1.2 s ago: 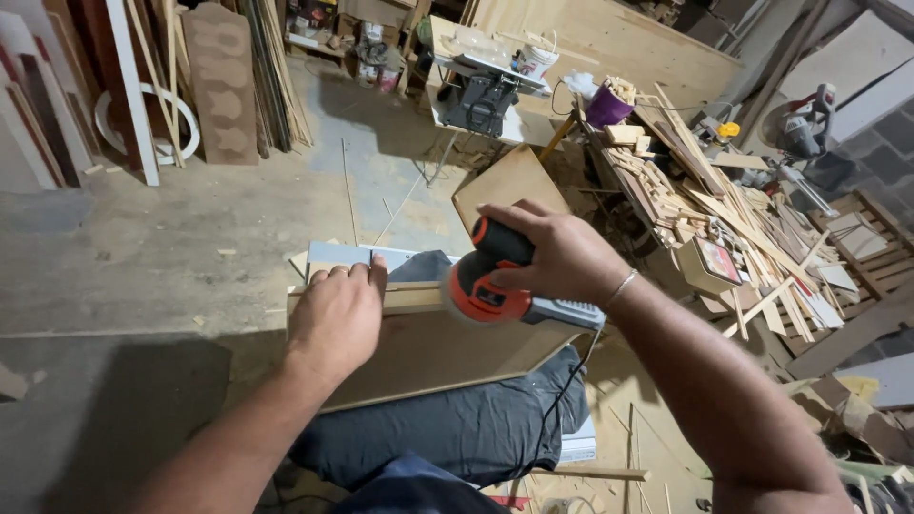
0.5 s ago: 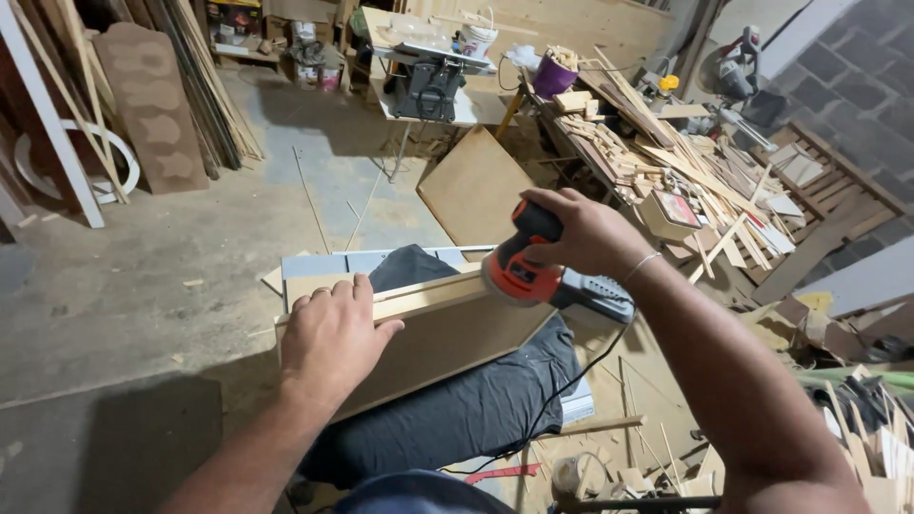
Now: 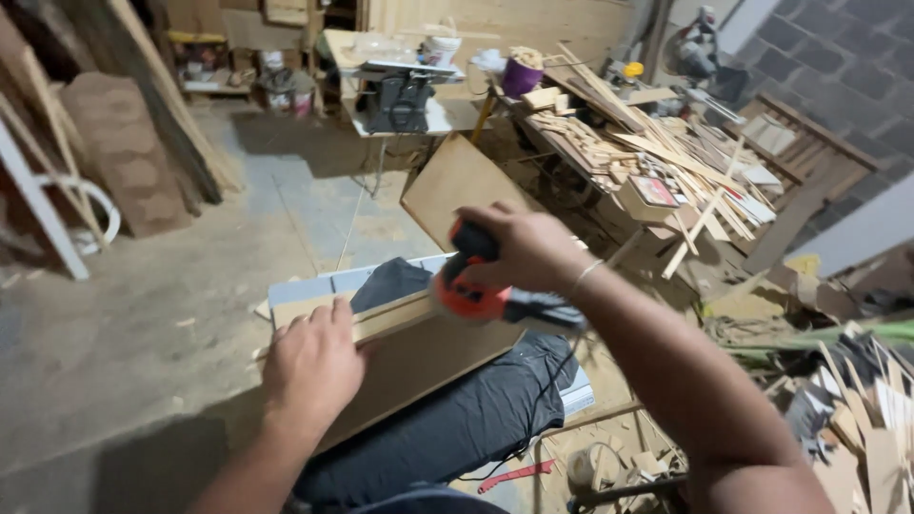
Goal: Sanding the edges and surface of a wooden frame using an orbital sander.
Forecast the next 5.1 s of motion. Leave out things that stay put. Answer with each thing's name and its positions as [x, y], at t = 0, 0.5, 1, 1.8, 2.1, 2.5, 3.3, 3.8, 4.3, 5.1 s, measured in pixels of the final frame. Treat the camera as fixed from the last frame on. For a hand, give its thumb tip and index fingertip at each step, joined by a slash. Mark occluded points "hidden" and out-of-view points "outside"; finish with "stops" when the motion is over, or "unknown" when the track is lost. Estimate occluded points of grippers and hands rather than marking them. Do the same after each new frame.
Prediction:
orange and black orbital sander: [474, 284] [477, 279] [509, 262] [624, 340] [592, 363] [592, 357] [548, 328] [538, 328] [536, 330] [542, 274]
pair of wooden framed panels: [400, 363] [403, 357] [409, 354] [454, 314] [492, 294] [506, 288] [456, 319] [452, 322] [450, 316] [449, 326]
left hand: [356, 347]/[337, 308] [356, 350]/[327, 324] [373, 353]/[329, 323] [439, 318]/[402, 272] [527, 286]/[509, 239] [573, 253]/[570, 228] [468, 293]/[446, 265] [459, 304]/[427, 288] [461, 301]/[431, 285] [464, 325]/[423, 308]
right hand: [466, 280]/[456, 215] [482, 261]/[468, 208] [512, 245]/[506, 199] [641, 323]/[658, 300] [612, 347]/[621, 321] [615, 342]/[617, 318] [559, 322]/[557, 292] [545, 322]/[546, 292] [545, 319]/[547, 291] [549, 269]/[543, 243]

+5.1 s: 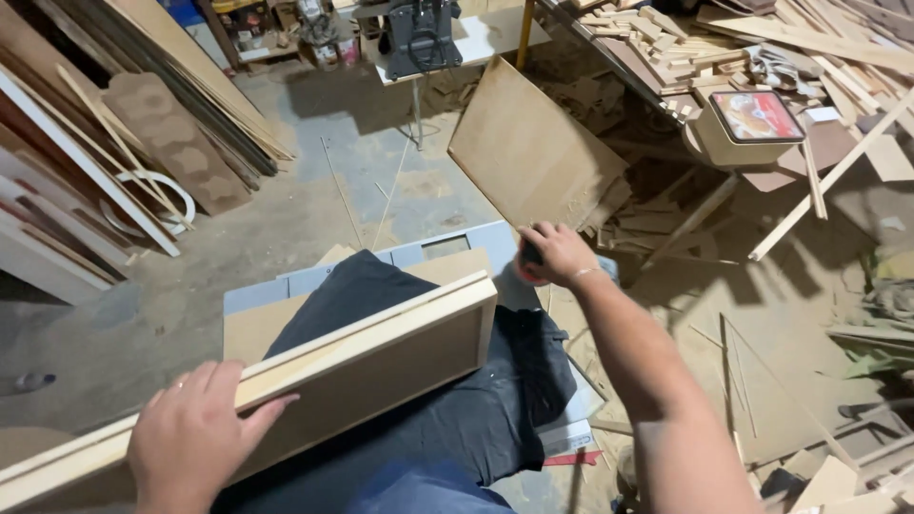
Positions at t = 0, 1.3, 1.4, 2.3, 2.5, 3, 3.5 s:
orange and black orbital sander: [536, 267] [485, 257] stops
pair of wooden framed panels: [271, 407] [260, 413] [260, 415] [136, 411] [91, 434] [29, 472] [45, 466]
dark gray cloth: [407, 403] [407, 403] [407, 403] [371, 419] [362, 423] [358, 427] [332, 459]
left hand: [294, 404]/[237, 384] [305, 394]/[253, 384] [305, 393]/[253, 382] [169, 393]/[104, 388] [126, 410]/[44, 405] [64, 445]/outside [63, 444]/outside
right hand: [528, 269]/[520, 232] [518, 304]/[527, 286] [517, 342]/[526, 324] [453, 415]/[466, 385] [461, 399]/[462, 400] [513, 439]/[548, 426] [420, 494]/[420, 511]

